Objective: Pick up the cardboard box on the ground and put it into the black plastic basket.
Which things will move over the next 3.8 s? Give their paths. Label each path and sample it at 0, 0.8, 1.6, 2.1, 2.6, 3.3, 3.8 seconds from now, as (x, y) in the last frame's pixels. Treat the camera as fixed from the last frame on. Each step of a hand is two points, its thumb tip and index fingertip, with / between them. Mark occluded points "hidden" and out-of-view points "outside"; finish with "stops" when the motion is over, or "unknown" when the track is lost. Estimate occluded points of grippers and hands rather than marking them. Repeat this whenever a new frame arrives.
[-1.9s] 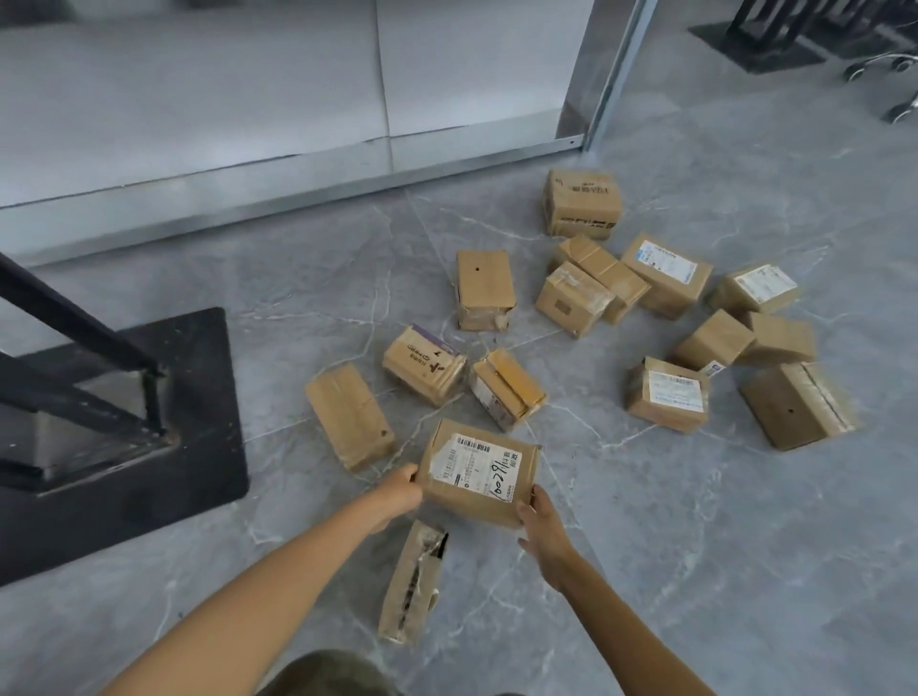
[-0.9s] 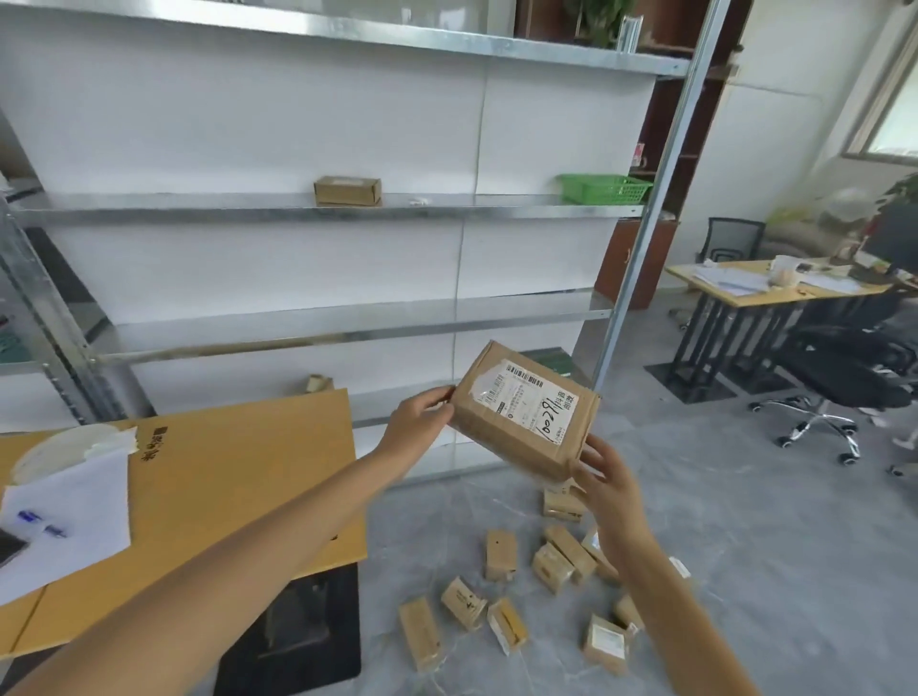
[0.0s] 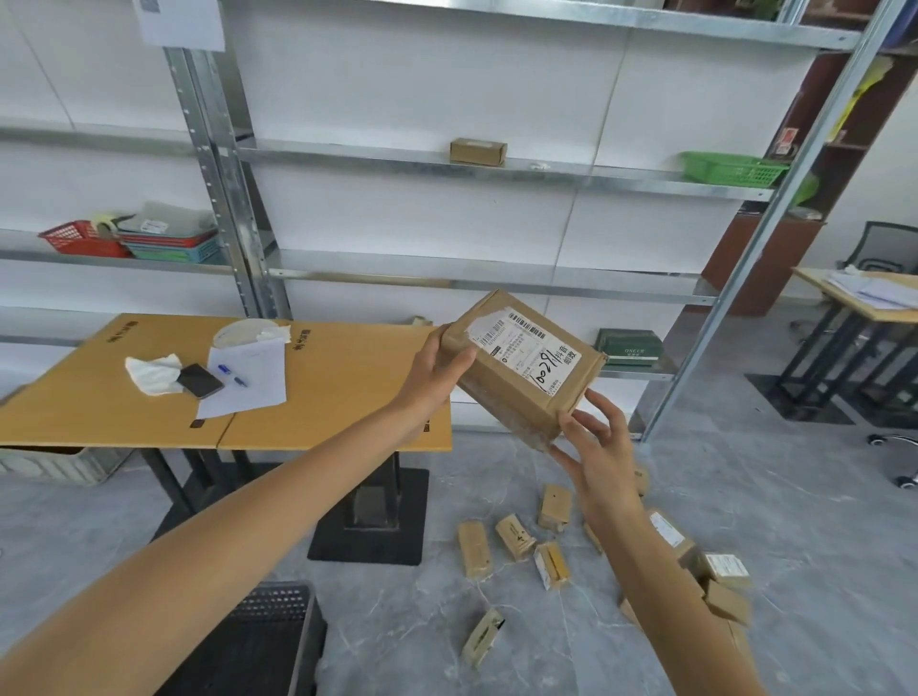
cardboard box with white label handwritten 100291: (521, 366) (189, 448) outside outside (139, 651) (154, 646) outside
left hand: (475, 344)/(457, 322) (176, 399)/(162, 381) outside outside (114, 681)/(134, 643) (138, 675)/(156, 644) (37, 494)/(54, 470)
right hand: (561, 411)/(582, 390) (262, 472)/(292, 443) (45, 523)/(87, 532) (7, 611)/(56, 603) (149, 666)/(171, 662) (181, 642)/(200, 634) (104, 486)/(124, 475)

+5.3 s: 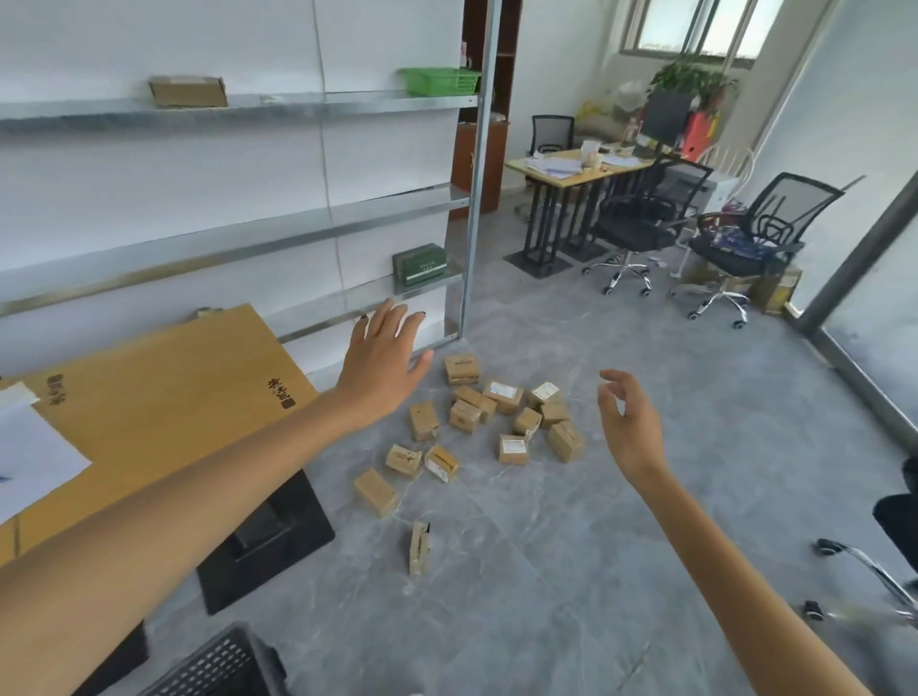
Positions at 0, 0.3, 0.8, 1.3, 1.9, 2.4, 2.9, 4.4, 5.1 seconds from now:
cardboard box with blue-cornered shipping label: (502, 396) (502, 396) (502, 396) (502, 396) (502, 396) (502, 396) (503, 393) (511, 139) (497, 144)
left hand: (426, 346)/(418, 313) (454, 312)/(447, 286) (509, 273)/(501, 257) (528, 265)/(520, 255) (508, 263)/(506, 259) (493, 335)/(492, 335) (487, 392)/(482, 390) (492, 126)/(487, 126) (473, 115)/(470, 111)
right hand: (604, 387)/(600, 374) (597, 343)/(594, 334) (603, 301)/(600, 296) (607, 289)/(600, 289) (566, 292)/(561, 297) (538, 357)/(537, 361) (516, 400)/(512, 398) (542, 156)/(543, 149) (534, 134)/(517, 145)

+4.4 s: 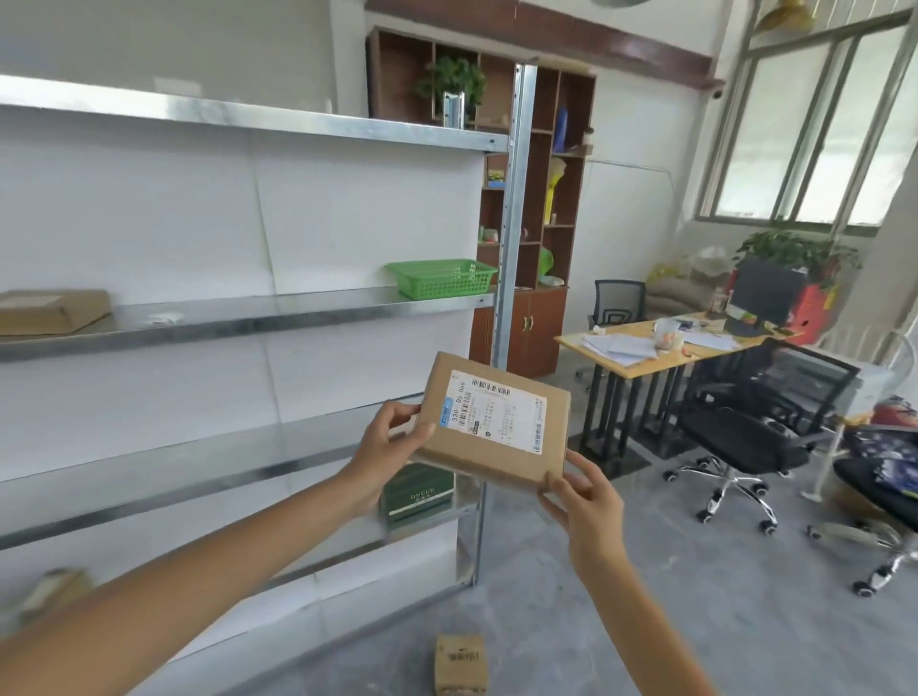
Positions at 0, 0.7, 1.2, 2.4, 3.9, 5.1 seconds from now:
cardboard box with blue-cornered shipping label: (492, 422) (415, 493) (149, 531) outside hidden hidden
left hand: (433, 420)/(424, 417) (315, 465)/(327, 439) outside unknown
right hand: (548, 480)/(556, 456) (490, 519)/(472, 489) (186, 599)/(217, 558) outside unknown

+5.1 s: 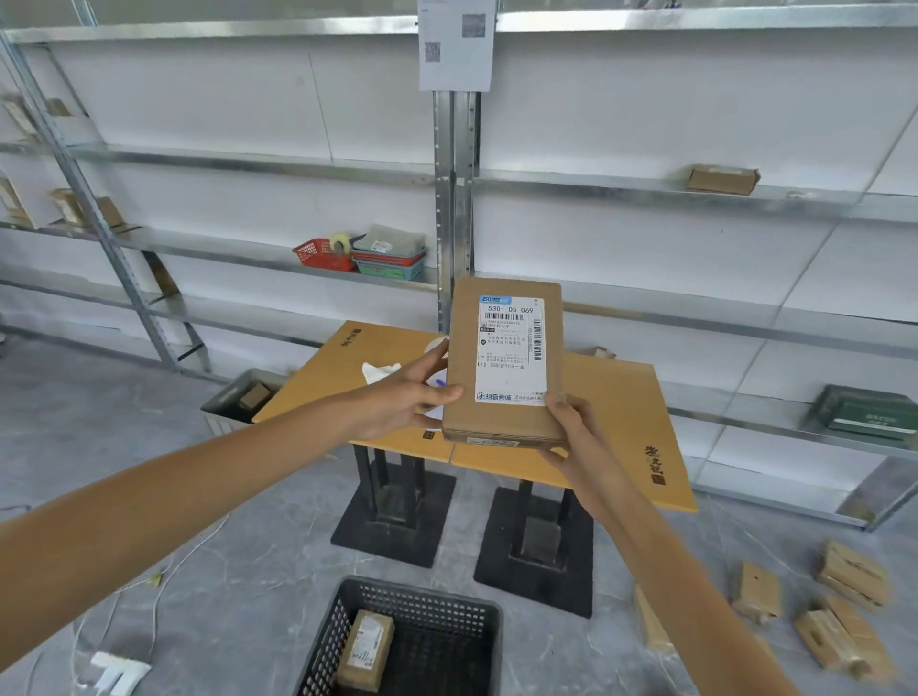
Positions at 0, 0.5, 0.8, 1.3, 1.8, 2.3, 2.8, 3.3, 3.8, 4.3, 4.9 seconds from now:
cardboard box with blue-cornered shipping label: (505, 360) (345, 423) (356, 500) (389, 616) (407, 654) (392, 644) (392, 644) (392, 644) hidden hidden hidden
left hand: (465, 394)/(466, 340) (301, 450)/(315, 412) (318, 517)/(327, 494) (364, 619)/(373, 613) (384, 669)/(389, 641) (368, 617)/(374, 601) (379, 421)/(388, 413) (513, 403)/(531, 386) (767, 504)/(786, 480) (879, 484)/(900, 467) outside
right hand: (543, 397)/(545, 399) (361, 455)/(386, 442) (366, 523)/(392, 514) (393, 635)/(413, 630) (410, 678)/(420, 670) (414, 617)/(420, 609) (419, 447)/(423, 439) (627, 506)/(626, 486) outside outside outside

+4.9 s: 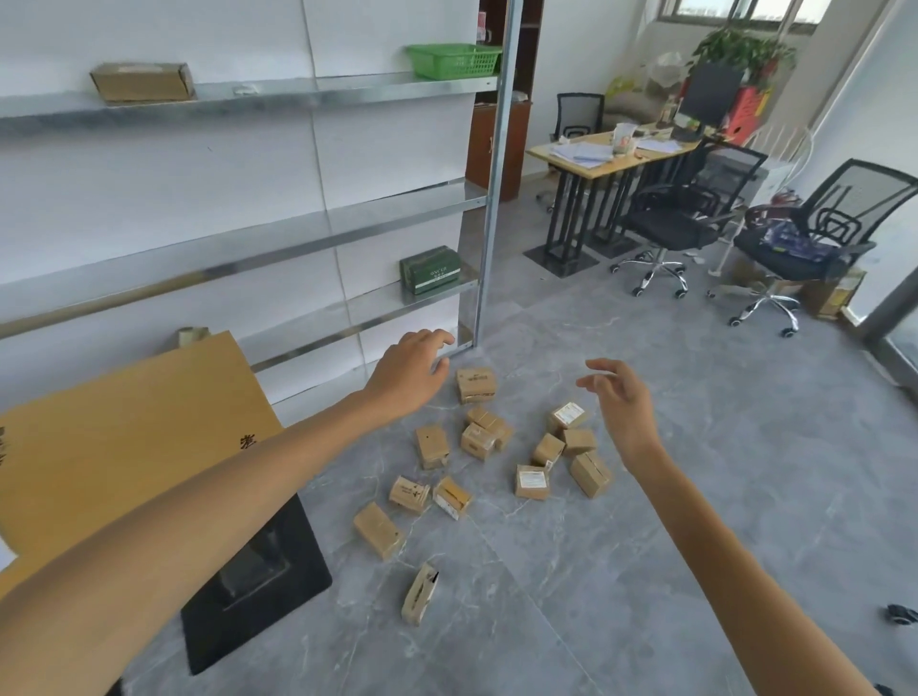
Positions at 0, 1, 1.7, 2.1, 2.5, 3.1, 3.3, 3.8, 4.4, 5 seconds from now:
square printed cardboard box with label marked 50: (476, 383) (476, 383) (476, 383) (476, 383) (475, 383) (489, 326) (500, 264) (506, 92) (513, 89) (449, 123)
left hand: (445, 356)/(450, 337) (472, 256)/(474, 249) (481, 264)/(480, 262) (459, 343)/(458, 341) (465, 393)/(460, 382) (469, 327)/(470, 324) (467, 269)/(473, 256) (480, 103)/(474, 63) (487, 38)/(471, 61) (430, 120)/(401, 119)
right hand: (599, 377)/(586, 365) (564, 268)/(555, 266) (543, 278)/(536, 278) (513, 349)/(509, 349) (491, 388)/(496, 384) (509, 334)/(505, 326) (525, 268)/(516, 256) (544, 97)/(538, 78) (557, 66)/(560, 47) (482, 121)/(492, 127)

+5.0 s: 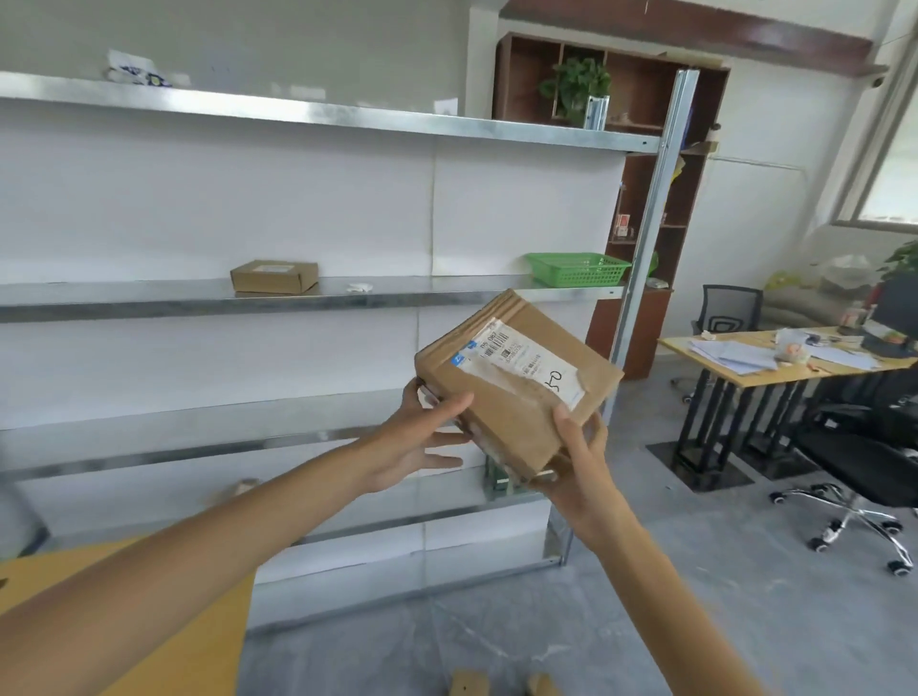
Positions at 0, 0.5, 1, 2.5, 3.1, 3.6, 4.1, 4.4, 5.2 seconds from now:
square printed cardboard box with label marked 50: (516, 383) (454, 438) (419, 579) hidden hidden hidden hidden outside outside
left hand: (473, 398)/(447, 377) (382, 434)/(357, 382) (312, 615)/(293, 514) unknown
right hand: (551, 408)/(577, 396) (547, 465)/(528, 457) (545, 624)/(519, 603) unknown

